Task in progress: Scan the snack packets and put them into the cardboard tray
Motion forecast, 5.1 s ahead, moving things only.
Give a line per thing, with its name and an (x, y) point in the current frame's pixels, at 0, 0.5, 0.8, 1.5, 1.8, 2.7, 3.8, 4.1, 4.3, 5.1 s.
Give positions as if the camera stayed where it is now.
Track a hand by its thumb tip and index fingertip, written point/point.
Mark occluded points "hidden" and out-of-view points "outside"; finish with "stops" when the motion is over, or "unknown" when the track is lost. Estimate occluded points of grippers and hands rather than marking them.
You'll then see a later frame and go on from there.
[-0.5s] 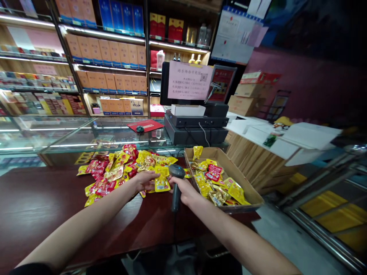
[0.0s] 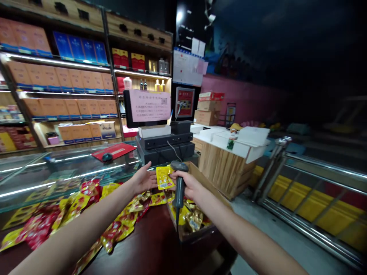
black handheld barcode scanner: (179, 180) (192, 181) (159, 191) (147, 209) (148, 209) (130, 212) (195, 177) (203, 182) (181, 186) (137, 213)
gold foil snack packet: hidden hidden hidden (137, 201) (139, 201) (121, 193) (179, 174) hidden hidden hidden
left hand: (153, 163)/(163, 171) (160, 163)/(167, 173) (122, 175)/(131, 183) (132, 194)/(135, 196) (137, 204)/(134, 198) (123, 203)/(124, 202) (164, 161)/(177, 167) (166, 165)/(176, 172) (143, 172)/(155, 176) (122, 217)/(126, 220)
right hand: (173, 176)/(175, 176) (186, 176)/(188, 177) (152, 187)/(154, 187) (143, 200)/(143, 200) (143, 203)/(143, 202) (121, 216)/(123, 222) (188, 169)/(187, 169) (197, 173)/(197, 172) (174, 179)/(174, 177) (128, 214)/(129, 213)

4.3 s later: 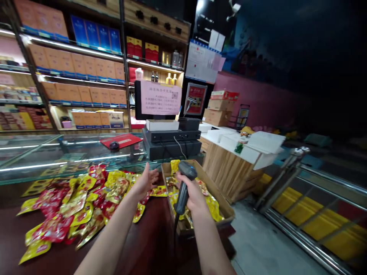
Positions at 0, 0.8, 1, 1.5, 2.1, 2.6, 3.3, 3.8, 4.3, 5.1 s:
black handheld barcode scanner: (185, 183) (138, 203) (138, 203) (139, 204) (140, 197) (140, 196) (154, 189) (213, 192) (163, 190) (131, 192)
yellow snack packet: hidden (126, 212) (127, 212) (127, 211) (127, 189) (129, 186) (137, 187) (201, 190) hidden hidden
left hand: (147, 164)/(159, 170) (123, 204)/(127, 208) (124, 203)/(127, 207) (130, 206)/(129, 204) (132, 193)/(129, 186) (133, 191)/(132, 183) (124, 171)/(144, 179) (183, 165)/(196, 177) (135, 167)/(149, 173) (112, 186)/(119, 187)
right hand: (178, 175)/(178, 173) (130, 202)/(130, 201) (130, 204)/(130, 202) (128, 204)/(129, 199) (131, 196)/(133, 203) (132, 195)/(134, 200) (146, 184)/(148, 183) (206, 183)/(207, 182) (156, 184)/(158, 181) (123, 191)/(125, 189)

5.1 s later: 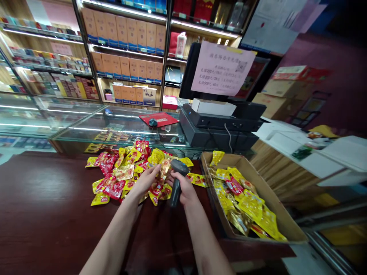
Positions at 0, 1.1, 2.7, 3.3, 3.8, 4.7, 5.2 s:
black handheld barcode scanner: (178, 177) (198, 194) (275, 192) (229, 187) (185, 199) (186, 196) (191, 192)
gold foil snack packet: (165, 169) (180, 179) (243, 176) hidden hidden hidden hidden
yellow snack packet: hidden hidden hidden hidden (164, 173) (166, 184) (175, 159)
left hand: (161, 167)/(164, 168) (186, 181)/(182, 177) (233, 146)/(240, 164) (190, 150)/(197, 162) (155, 177)/(161, 181) (168, 191)/(167, 187) (177, 162)/(173, 160)
right hand: (171, 174)/(172, 172) (191, 191)/(189, 193) (269, 179)/(262, 175) (223, 180)/(219, 175) (178, 195)/(178, 190) (179, 195)/(177, 188) (182, 190)/(181, 187)

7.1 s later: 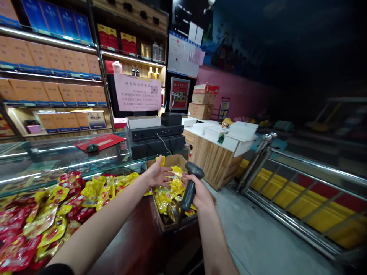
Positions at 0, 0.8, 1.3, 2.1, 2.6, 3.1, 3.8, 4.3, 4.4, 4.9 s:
black handheld barcode scanner: (191, 182) (118, 195) (111, 200) (123, 211) (130, 206) (139, 202) (184, 172) (155, 179) (145, 183) (112, 198)
yellow snack packet: hidden (102, 196) (101, 196) (113, 205) (113, 209) (112, 214) (170, 173) hidden hidden hidden
left hand: (163, 156)/(175, 170) (83, 180)/(100, 188) (100, 192)/(103, 191) (119, 202)/(117, 199) (114, 204)/(117, 199) (88, 187)/(110, 204) (153, 149)/(164, 164) (115, 157)/(132, 173) (101, 161)/(121, 176) (69, 187)/(88, 196)
right hand: (186, 176)/(185, 174) (111, 193)/(112, 192) (101, 201)/(102, 196) (112, 214)/(114, 212) (118, 208)/(120, 203) (132, 201)/(129, 197) (179, 166)/(179, 165) (150, 175)/(147, 173) (140, 179)/(137, 177) (106, 195)/(106, 194)

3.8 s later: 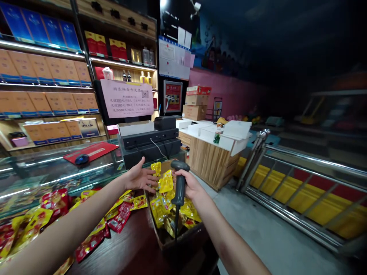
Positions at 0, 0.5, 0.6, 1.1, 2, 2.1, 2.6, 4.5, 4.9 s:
black handheld barcode scanner: (180, 180) (149, 191) (138, 197) (102, 217) (103, 229) (107, 231) (111, 250) (171, 181) (168, 183)
yellow snack packet: hidden (97, 217) (97, 217) (97, 217) (94, 220) (99, 218) (108, 203) (159, 174) hidden
left hand: (146, 157)/(159, 172) (103, 170)/(124, 185) (87, 176)/(112, 190) (51, 210)/(75, 216) (86, 227)/(84, 226) (90, 228)/(90, 223) (103, 218)/(99, 215) (143, 164)/(158, 169) unknown
right hand: (175, 173)/(174, 173) (143, 187)/(140, 185) (132, 193)/(129, 191) (95, 215)/(94, 213) (92, 233)/(94, 225) (93, 237)/(97, 228) (97, 256)/(101, 259) (164, 178)/(164, 177) (164, 178)/(164, 176)

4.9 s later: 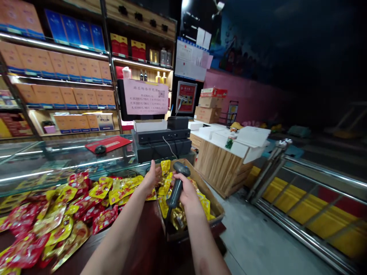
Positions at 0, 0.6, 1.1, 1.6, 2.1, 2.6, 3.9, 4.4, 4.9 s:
black handheld barcode scanner: (178, 180) (121, 207) (120, 213) (117, 212) (124, 211) (127, 212) (131, 205) (146, 193) (188, 184)
red snack packet: (106, 218) (106, 218) (104, 218) (102, 221) (110, 205) (114, 198) (116, 201) (127, 187) hidden
right hand: (175, 175)/(174, 173) (113, 206)/(115, 202) (112, 211)/(114, 208) (109, 210)/(109, 208) (116, 207)/(118, 202) (117, 212)/(118, 205) (123, 203)/(126, 200) (138, 188)/(139, 185) (183, 177)/(182, 174)

